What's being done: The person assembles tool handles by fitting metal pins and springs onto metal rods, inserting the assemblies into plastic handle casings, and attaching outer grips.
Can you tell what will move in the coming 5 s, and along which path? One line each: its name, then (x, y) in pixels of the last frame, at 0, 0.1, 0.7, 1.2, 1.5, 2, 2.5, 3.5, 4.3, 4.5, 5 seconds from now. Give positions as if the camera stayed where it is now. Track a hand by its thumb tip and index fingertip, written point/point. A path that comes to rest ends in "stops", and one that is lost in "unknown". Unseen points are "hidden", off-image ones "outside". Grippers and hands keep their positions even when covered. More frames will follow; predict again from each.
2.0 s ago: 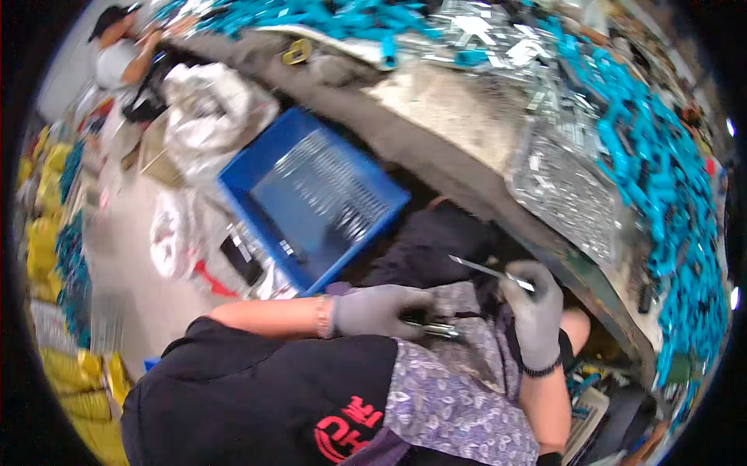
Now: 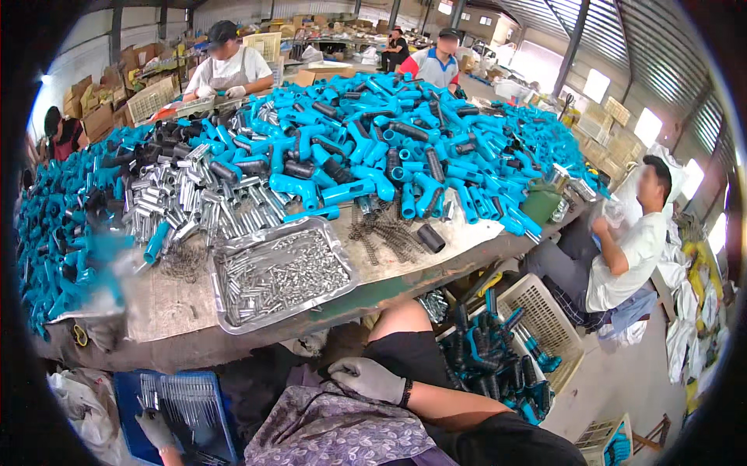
silver metal tube assembly: (148, 402) (148, 406) (287, 389) (246, 403) (250, 398) (226, 400) (234, 385) (306, 390) (315, 390) (323, 393) (334, 402)
thin metal rod with thick end: hidden (162, 404) (311, 410) (269, 419) (275, 412) hidden hidden (329, 403) (386, 360) (378, 360) (365, 376)
left hand: (157, 414)/(152, 410) (163, 419)/(159, 414) (301, 421)/(293, 410) (261, 433)/(256, 427) (266, 426)/(261, 419) (239, 430)/(234, 424) (247, 409)/(243, 404) (321, 415)/(311, 410) (312, 407)/(302, 387) (318, 406)/(308, 395) (333, 415)/(321, 404)
right hand: (335, 377)/(332, 373) (335, 377)/(331, 374) (373, 411)/(359, 384) (407, 376)/(395, 374) (374, 372)/(363, 362) (309, 372)/(306, 362) (336, 389)/(333, 382) (341, 417)/(323, 383) (395, 357)/(398, 353) (386, 356)/(389, 350) (361, 382)/(360, 377)

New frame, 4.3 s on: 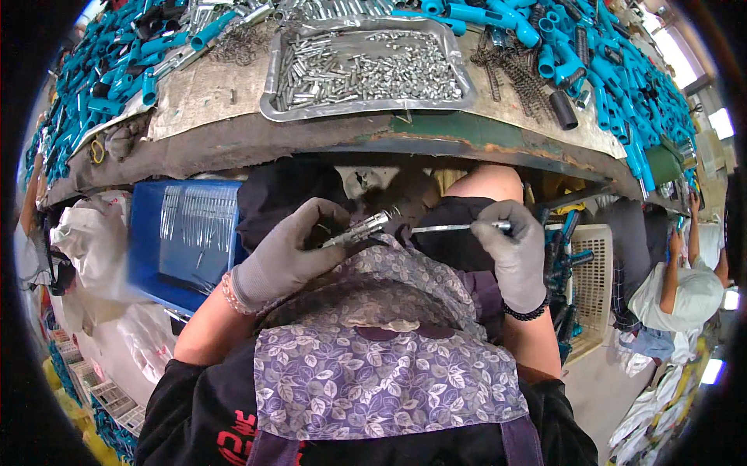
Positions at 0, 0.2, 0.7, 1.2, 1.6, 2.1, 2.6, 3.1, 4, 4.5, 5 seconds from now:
silver metal tube assembly: (360, 231) (368, 239) (377, 256) (384, 250) (376, 249) (365, 237) (351, 238) (352, 239) (323, 263) hidden hidden
thin metal rod with thick end: (462, 227) (454, 222) (432, 236) (422, 238) hidden hidden hidden hidden hidden hidden hidden
teal slotted tube casing: (541, 55) (541, 55) (541, 55) (541, 55) (541, 55) (541, 55) (561, 56) (471, 212) (373, 252) (343, 251) (320, 202)
left hand: (345, 254)/(344, 222) (354, 255)/(347, 236) (368, 274)/(359, 252) (373, 270)/(362, 251) (362, 272)/(351, 257) (341, 257)/(334, 245) (329, 259)/(330, 245) (329, 246)/(323, 245) (332, 239)/(341, 224) (320, 248)/(336, 224) (300, 221)/(325, 216)
right hand: (475, 228)/(481, 225) (466, 221)/(472, 216) (423, 242)/(423, 235) (434, 230)/(425, 224) (411, 241)/(407, 235) (561, 51)/(559, 49) (570, 48)/(568, 48) (503, 199)/(501, 184) (387, 250)/(383, 235) (347, 241)/(345, 230) (347, 94)/(345, 85)

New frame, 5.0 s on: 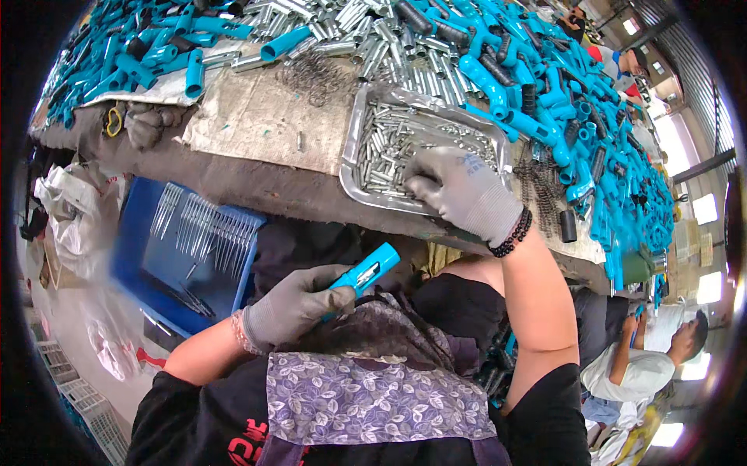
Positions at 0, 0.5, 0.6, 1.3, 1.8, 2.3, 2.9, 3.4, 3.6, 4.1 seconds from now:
silver metal tube assembly: hidden hidden hidden hidden hidden hidden hidden hidden (340, 329) (362, 307)
teal slotted tube casing: (364, 274) (351, 275) (351, 280) (352, 292) (350, 299) (353, 302) (355, 308) (383, 276) (403, 275) (412, 237)
small metal pin: hidden (360, 279) (361, 282) (361, 298) (365, 299) (368, 300) hidden hidden hidden hidden
left hand: (354, 294)/(362, 284) (354, 303)/(354, 281) (357, 306)/(355, 283) (356, 312)/(356, 304) (360, 318)/(361, 303) (362, 323)/(362, 310) (357, 326)/(371, 303) (368, 303)/(380, 272) (386, 292)/(395, 256) (399, 249)/(407, 227)
right hand: (416, 184)/(412, 171) (376, 275)/(376, 265) (375, 274)/(377, 265) (372, 298)/(373, 290) (378, 296)/(380, 284) (380, 302)/(378, 290) (372, 323)/(375, 300) (491, 200)/(490, 182) (474, 198)/(471, 189) (480, 220)/(477, 209)

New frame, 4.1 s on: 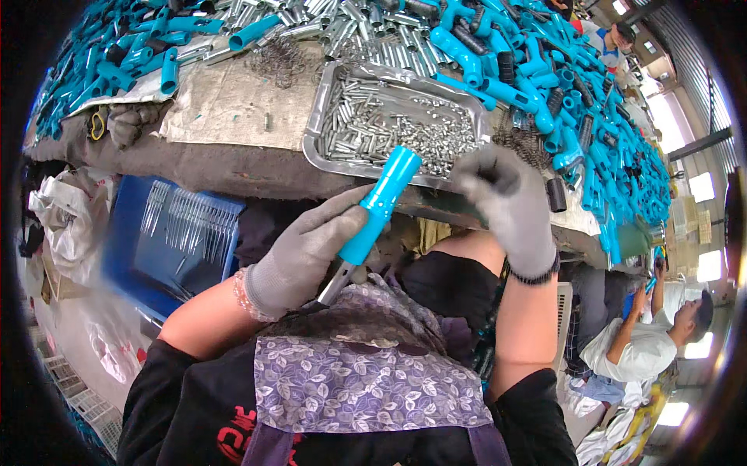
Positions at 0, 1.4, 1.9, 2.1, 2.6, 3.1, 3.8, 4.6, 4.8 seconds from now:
silver metal tube assembly: (336, 283) (292, 298) (300, 296) (300, 293) (315, 309) hidden hidden (291, 277) (281, 261)
teal slotted tube casing: (381, 205) (320, 224) (322, 217) (331, 210) (352, 226) (340, 256) (348, 268) (275, 181) (250, 171)
left hand: (369, 219)/(382, 199) (304, 224)/(328, 229) (301, 205)/(335, 214) (300, 191)/(351, 214) (316, 203)/(372, 240) (306, 246)/(364, 251) (320, 274)/(375, 279) (234, 176)/(292, 177) (210, 181)/(266, 158)
right hand: (458, 188)/(456, 177) (445, 155)/(449, 150) (458, 150)/(455, 142) (455, 158)/(453, 147) (355, 252)/(378, 240) (339, 292)/(340, 241) (343, 291)/(365, 254) (296, 262)/(285, 288) (304, 241)/(285, 276)

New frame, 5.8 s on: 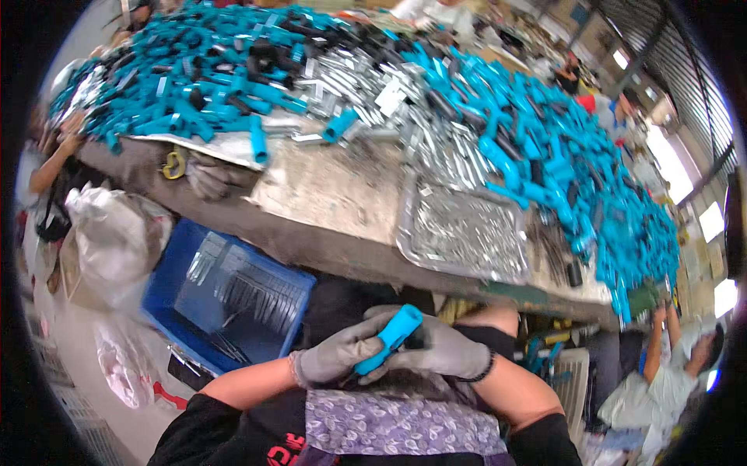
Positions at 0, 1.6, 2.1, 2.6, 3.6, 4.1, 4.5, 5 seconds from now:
teal slotted tube casing: (389, 339) (445, 382) (482, 376) (472, 323) (461, 325) (448, 314) (445, 357) (430, 361)
dark grey grip sleeve: hidden hidden (492, 370) (475, 319) (463, 325) (448, 314) (448, 356) (432, 361)
teal and black pistol-grip handle: hidden hidden hidden hidden hidden (581, 256) (522, 348) (498, 362)
left hand: (374, 338)/(396, 323) (440, 393)/(438, 379) (470, 380)/(473, 353) (477, 335)/(472, 322) (467, 345)/(465, 305) (453, 336)/(445, 296) (440, 373)/(454, 333) (433, 379)/(442, 340)
right hand: (392, 361)/(376, 328) (464, 401)/(453, 370) (496, 389)/(510, 355) (534, 245)/(542, 248) (575, 236)/(581, 235) (589, 252)/(588, 237) (518, 364)/(518, 334) (520, 356)/(515, 327)

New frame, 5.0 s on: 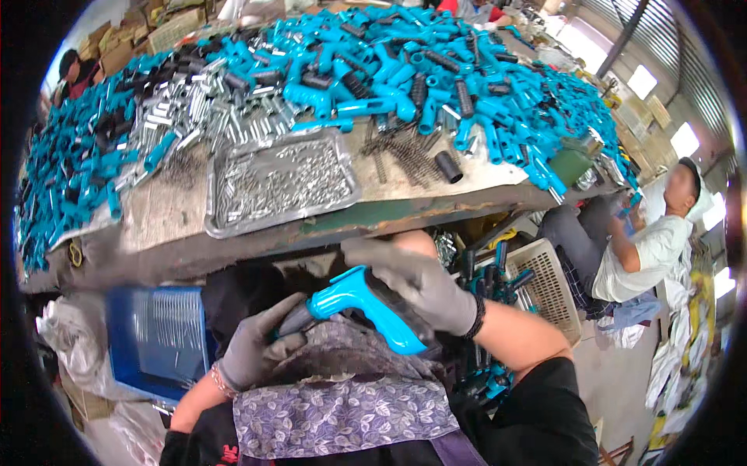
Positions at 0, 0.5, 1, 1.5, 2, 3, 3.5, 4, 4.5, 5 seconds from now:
teal slotted tube casing: (292, 322) (300, 314) (299, 334) (308, 325) (317, 331) (341, 332) (341, 332) (322, 319) (361, 347) (527, 418)
dark grey grip sleeve: (294, 320) (303, 313) (302, 334) (311, 323) (320, 330) (344, 332) (344, 332) (324, 316) (364, 346) (530, 418)
teal and black pistol-grip handle: (362, 298) (367, 271) (377, 325) (388, 289) (386, 305) (407, 314) (390, 308) (376, 281) (418, 309) (561, 400)
left hand: (303, 339)/(297, 295) (311, 337)/(307, 290) (306, 354)/(308, 305) (320, 343)/(323, 302) (319, 354)/(324, 306) (336, 344)/(348, 310) (339, 339)/(346, 305) (335, 338)/(344, 306) (375, 370)/(382, 329) (338, 314)/(343, 290)
right hand: (374, 284)/(352, 253) (372, 300)/(385, 237) (388, 310)/(382, 290) (402, 322)/(386, 269) (405, 318)/(391, 277) (415, 262)/(396, 248) (402, 290)/(385, 275) (408, 257)/(393, 240) (421, 336)/(405, 289) (556, 393)/(559, 386)

